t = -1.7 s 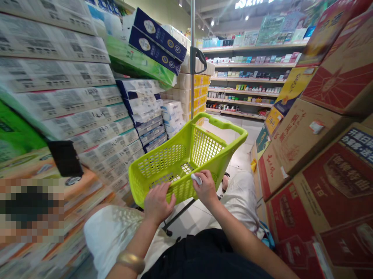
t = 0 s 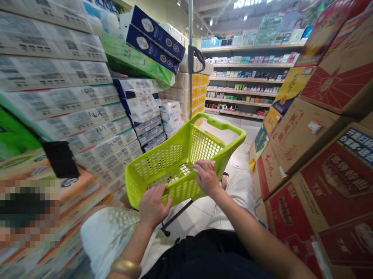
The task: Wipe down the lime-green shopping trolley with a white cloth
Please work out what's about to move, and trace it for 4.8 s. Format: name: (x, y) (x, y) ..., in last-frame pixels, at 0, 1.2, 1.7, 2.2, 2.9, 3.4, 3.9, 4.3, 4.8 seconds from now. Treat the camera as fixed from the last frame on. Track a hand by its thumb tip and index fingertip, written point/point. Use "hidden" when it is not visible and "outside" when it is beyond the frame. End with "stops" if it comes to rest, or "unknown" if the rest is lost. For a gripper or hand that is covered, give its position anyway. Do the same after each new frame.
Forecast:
lime-green shopping trolley: (182, 165) (181, 165) (181, 165) (181, 165) (182, 164) (182, 166) (185, 166) (187, 163) (191, 162)
white cloth: (196, 167) (207, 162) (204, 165) (221, 152) (213, 158) (201, 168) (210, 166) (223, 159) (243, 153)
left hand: (168, 195)/(168, 186) (166, 194)/(167, 187) (166, 193)/(166, 186) (162, 189)/(163, 184) (159, 186)/(160, 181) (194, 186)/(196, 168) (197, 188)/(200, 169) (195, 185)/(198, 168) (192, 180)/(197, 168)
right hand: (200, 173)/(192, 167) (210, 166)/(202, 162) (208, 168)/(199, 165) (222, 155)/(215, 152) (216, 161)/(209, 157) (204, 170)/(198, 167) (213, 167)/(206, 165) (226, 160)/(218, 158) (245, 155)/(237, 152)

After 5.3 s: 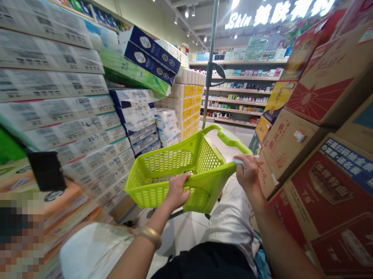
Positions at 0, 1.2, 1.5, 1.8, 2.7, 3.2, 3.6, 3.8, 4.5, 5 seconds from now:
lime-green shopping trolley: (185, 171) (182, 164) (180, 164) (178, 165) (175, 170) (175, 170) (179, 169) (180, 166) (182, 159) (181, 159)
white cloth: (238, 161) (207, 180) (215, 180) (229, 168) (224, 185) (224, 185) (227, 184) (213, 185) (205, 156) (194, 158)
left hand: (186, 190)/(191, 177) (196, 188)/(200, 164) (204, 193)/(209, 170) (204, 196)/(212, 175) (196, 210)/(205, 189) (200, 207)/(210, 184) (204, 203)/(213, 182) (194, 195)/(201, 181) (180, 178)/(182, 168) (183, 177)/(179, 175)
right hand: (240, 163)/(233, 159) (212, 185)/(201, 179) (219, 183)/(209, 178) (229, 173)/(221, 166) (221, 184)/(215, 183) (223, 183)/(217, 182) (224, 182)/(219, 180) (212, 185)/(206, 182) (201, 156)/(197, 154) (196, 161)/(189, 156)

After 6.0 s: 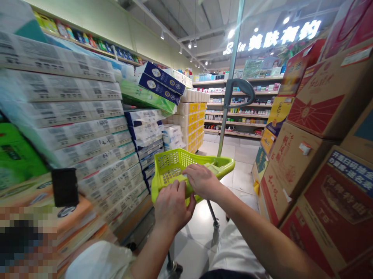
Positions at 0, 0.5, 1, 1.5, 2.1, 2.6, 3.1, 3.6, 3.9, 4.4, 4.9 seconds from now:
white cloth: (185, 174) (192, 173) (197, 179) (208, 177) (211, 170) (195, 171) (185, 176) (184, 177) (196, 172) (198, 174) (191, 179)
left hand: (190, 193)/(185, 193) (189, 193)/(184, 193) (186, 194)/(184, 194) (186, 194)/(183, 194) (185, 193)/(183, 194) (185, 194)/(183, 194) (184, 194)/(181, 194) stops
right hand: (190, 174)/(184, 173) (195, 174)/(189, 172) (202, 185)/(193, 176) (211, 184)/(204, 173) (212, 176)/(204, 168) (200, 173)/(193, 170) (192, 177)/(184, 174) (190, 179)/(181, 176) (199, 176)/(192, 171) (202, 176)/(194, 171) (198, 183)/(189, 176)

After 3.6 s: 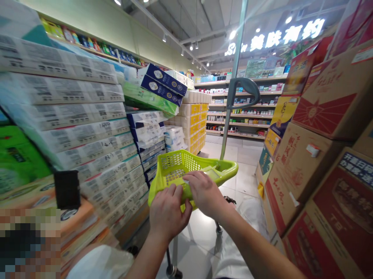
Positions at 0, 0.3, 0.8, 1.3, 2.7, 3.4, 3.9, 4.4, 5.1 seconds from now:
white cloth: (186, 180) (199, 175) (201, 177) (194, 182) (195, 181) (208, 178) (208, 178) (211, 178) (205, 172)
left hand: (186, 198)/(183, 199) (186, 197)/(182, 198) (184, 197)/(182, 198) (184, 197)/(181, 198) (178, 196)/(175, 198) stops
right hand: (193, 182)/(184, 178) (202, 178)/(195, 173) (205, 179)/(197, 173) (201, 186)/(192, 178) (203, 183)/(193, 177) (211, 186)/(202, 176) (212, 190)/(203, 180) (215, 186)/(206, 177) (208, 176)/(200, 172)

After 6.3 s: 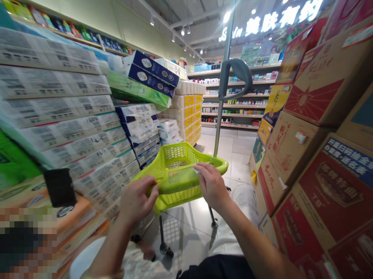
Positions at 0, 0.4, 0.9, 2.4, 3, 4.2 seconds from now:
lime-green shopping trolley: (180, 172) (176, 172) (174, 172) (172, 174) (170, 175) (167, 178)
white cloth: (196, 170) (197, 171) (206, 175) (206, 173) (195, 166) (196, 127)
left hand: (156, 186)/(156, 189) (168, 181)/(171, 171) (200, 186)/(203, 165) (184, 184)/(185, 180) (188, 185)/(187, 164) (181, 155)/(181, 134)
right hand: (201, 174)/(192, 167) (202, 176)/(194, 169) (205, 175)/(199, 167) (205, 175)/(207, 168) (196, 154)/(193, 158) (189, 137)/(197, 119)

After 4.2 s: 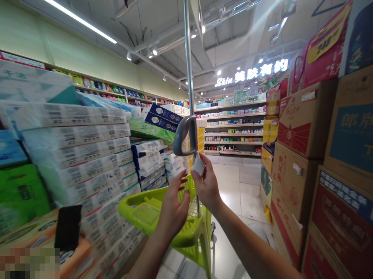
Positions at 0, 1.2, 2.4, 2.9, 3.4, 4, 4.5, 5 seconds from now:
white cloth: (199, 165) (200, 134) (181, 127) (192, 125) (188, 140) (180, 146) (198, 118) (190, 135)
left hand: (187, 191)/(187, 172) (190, 161)/(188, 145) (171, 153)/(182, 144) (171, 151)/(182, 143) (167, 146)/(175, 136) (177, 149)/(173, 137) (177, 149)/(174, 139) (170, 151)/(167, 141)
right hand: (194, 174)/(199, 158) (197, 134)/(195, 128) (191, 136)/(170, 133) (194, 134)/(184, 115) (188, 149)/(184, 133) (180, 154)/(167, 152) (200, 127)/(190, 119) (187, 135)/(184, 128)

